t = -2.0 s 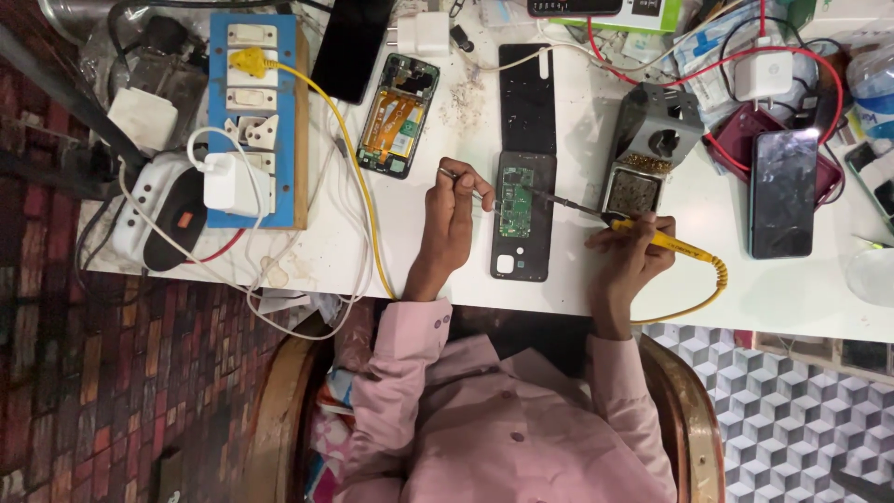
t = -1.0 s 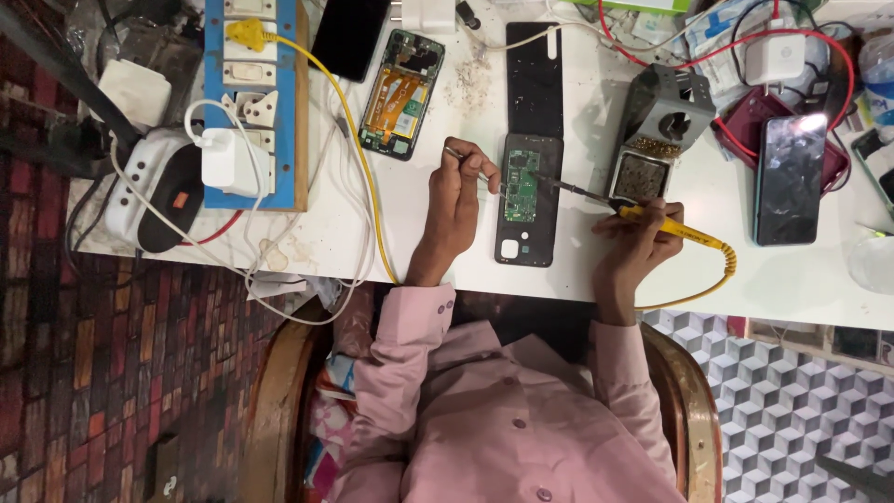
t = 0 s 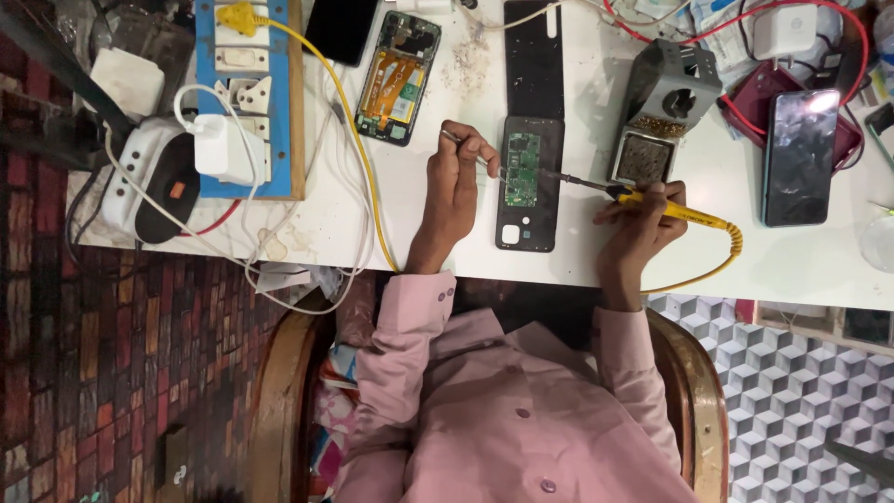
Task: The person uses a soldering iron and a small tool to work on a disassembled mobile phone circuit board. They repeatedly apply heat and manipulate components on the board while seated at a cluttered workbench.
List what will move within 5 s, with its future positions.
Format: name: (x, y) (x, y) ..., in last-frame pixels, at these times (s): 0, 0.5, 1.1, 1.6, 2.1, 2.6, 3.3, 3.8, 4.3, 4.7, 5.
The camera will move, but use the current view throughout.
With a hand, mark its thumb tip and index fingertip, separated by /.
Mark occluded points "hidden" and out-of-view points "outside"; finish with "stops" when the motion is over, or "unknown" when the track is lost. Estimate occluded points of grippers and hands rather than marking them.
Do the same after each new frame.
yellow soldering iron: (657, 205) (650, 204) (650, 201) (653, 198) (654, 200) (658, 199) (671, 203) (672, 203) (679, 209) (688, 211) (686, 213)
metal tweezers: (472, 152) (474, 153) (474, 154) (472, 154) (474, 157) (472, 156) (484, 125) (507, 143) (505, 135) (513, 145) (504, 143)
left hand: (469, 137)/(478, 150) (475, 139)/(481, 151) (473, 139)/(479, 149) (473, 138)/(480, 149) (471, 139)/(480, 152) (463, 141)/(479, 153) (497, 133)/(483, 134) (513, 165)/(507, 133) (519, 150)/(520, 147) (516, 167)/(513, 134) (514, 157)/(513, 156)
right hand: (661, 183)/(647, 195) (658, 182)/(640, 195) (659, 184)/(640, 192) (662, 184)/(645, 190) (662, 184)/(644, 190) (670, 186)/(650, 188) (688, 186)/(664, 188) (688, 190)/(667, 189) (694, 194)/(675, 194) (712, 200)/(684, 194) (705, 195)/(684, 190)

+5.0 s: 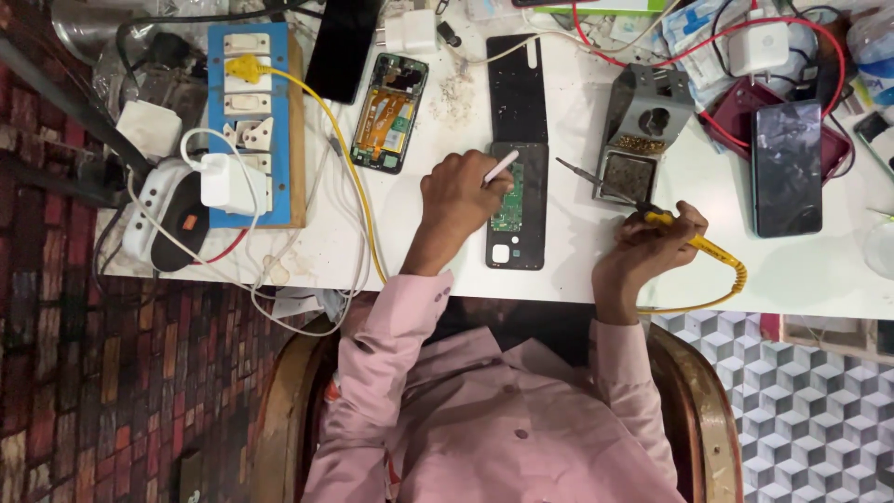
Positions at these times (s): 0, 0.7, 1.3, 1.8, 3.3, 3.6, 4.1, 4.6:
yellow soldering iron: (679, 232) (651, 221) (636, 217) (636, 215) (628, 212) (631, 217) (636, 220) (646, 219)
metal tweezers: (496, 170) (476, 158) (484, 147) (470, 136) (497, 161) (490, 156) (488, 153) (474, 147)
left hand: (506, 183)/(505, 182) (509, 165)/(503, 167) (513, 159)/(502, 161) (509, 145)/(488, 146) (516, 187)/(503, 187) (513, 187)/(500, 182) (515, 182)/(497, 173) (514, 179)/(488, 154)
right hand: (696, 213)/(676, 210) (656, 202)/(648, 212) (639, 196)/(632, 216) (638, 195)/(633, 214) (627, 194)/(621, 212) (631, 198)/(627, 216) (635, 201)/(632, 219) (648, 200)/(641, 214)

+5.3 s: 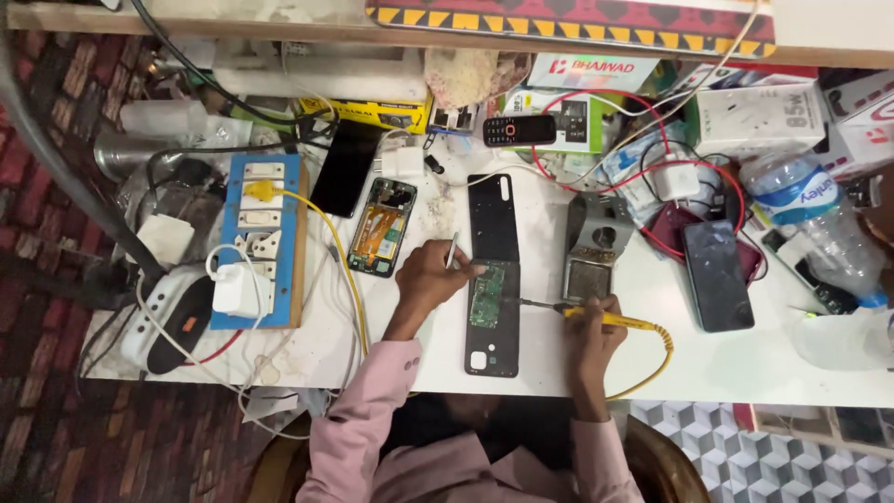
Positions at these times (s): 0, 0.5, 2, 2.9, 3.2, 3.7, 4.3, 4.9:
metal tweezers: (450, 257) (448, 273) (472, 252) (459, 251) (479, 258) (458, 260) (462, 257) (470, 253)
left hand: (485, 277)/(461, 270) (453, 247)/(461, 247) (449, 239)/(459, 227) (460, 239)/(468, 224) (482, 254)/(497, 237) (433, 240)/(452, 233) (441, 235)/(457, 226) (456, 230)/(468, 217)

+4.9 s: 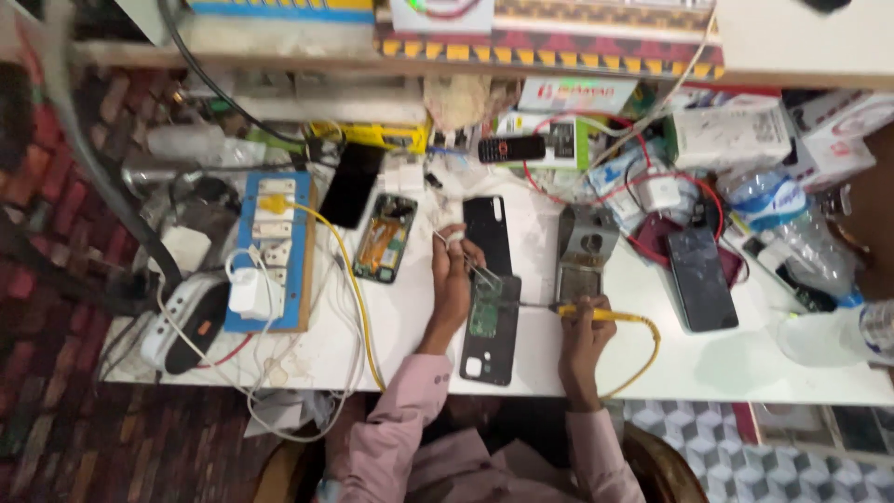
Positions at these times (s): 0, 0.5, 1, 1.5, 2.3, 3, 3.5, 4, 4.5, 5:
left hand: (452, 238)/(463, 227) (435, 240)/(447, 224) (455, 250)/(467, 235) (461, 247)/(465, 236) (455, 251)/(461, 249) (465, 258)/(466, 263) stops
right hand: (584, 299)/(579, 314) (602, 300)/(596, 313) (598, 298)/(592, 310) (599, 298)/(595, 312) (598, 302)/(595, 314) (600, 301)/(597, 312) (589, 299)/(588, 313) stops

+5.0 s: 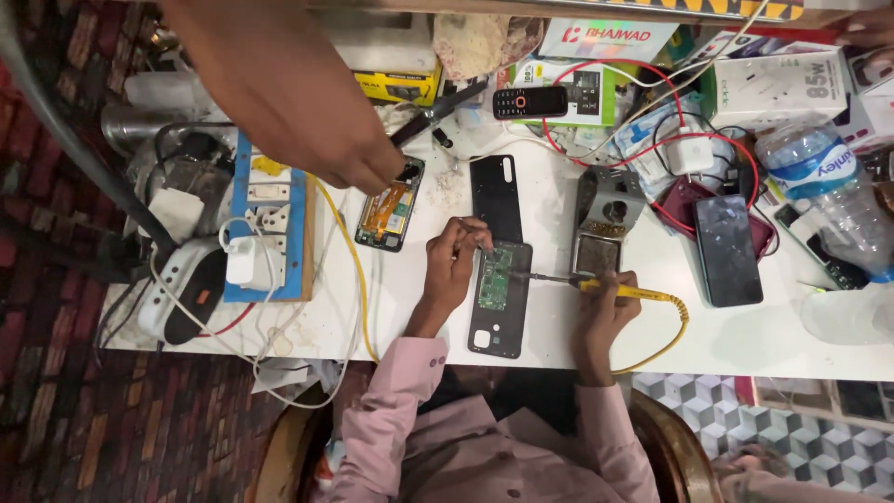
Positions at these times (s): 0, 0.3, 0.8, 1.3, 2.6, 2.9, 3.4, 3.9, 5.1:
metal tweezers: (476, 242) (476, 245) (472, 240) (475, 249) (471, 245) (474, 244) (470, 247) (462, 253) (472, 249)
left hand: (477, 231)/(483, 231) (478, 231)/(481, 235) (473, 229)/(476, 233) (477, 235)/(478, 237) (475, 234)/(477, 235) (476, 233)/(477, 236) (470, 234)/(474, 239) (454, 243)/(463, 244) (463, 234)/(475, 234)

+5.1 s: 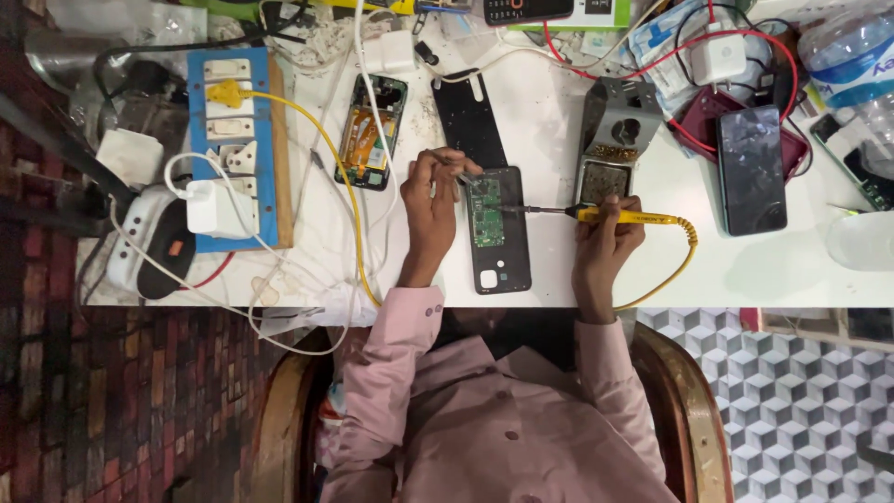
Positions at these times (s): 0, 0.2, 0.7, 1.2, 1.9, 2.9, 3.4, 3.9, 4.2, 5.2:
left hand: (447, 159)/(461, 158) (450, 160)/(460, 158) (449, 157)/(454, 163) (454, 159)/(459, 167) (453, 156)/(461, 161) (457, 155)/(463, 163) (454, 150)/(463, 160) (458, 155)/(472, 171) stops

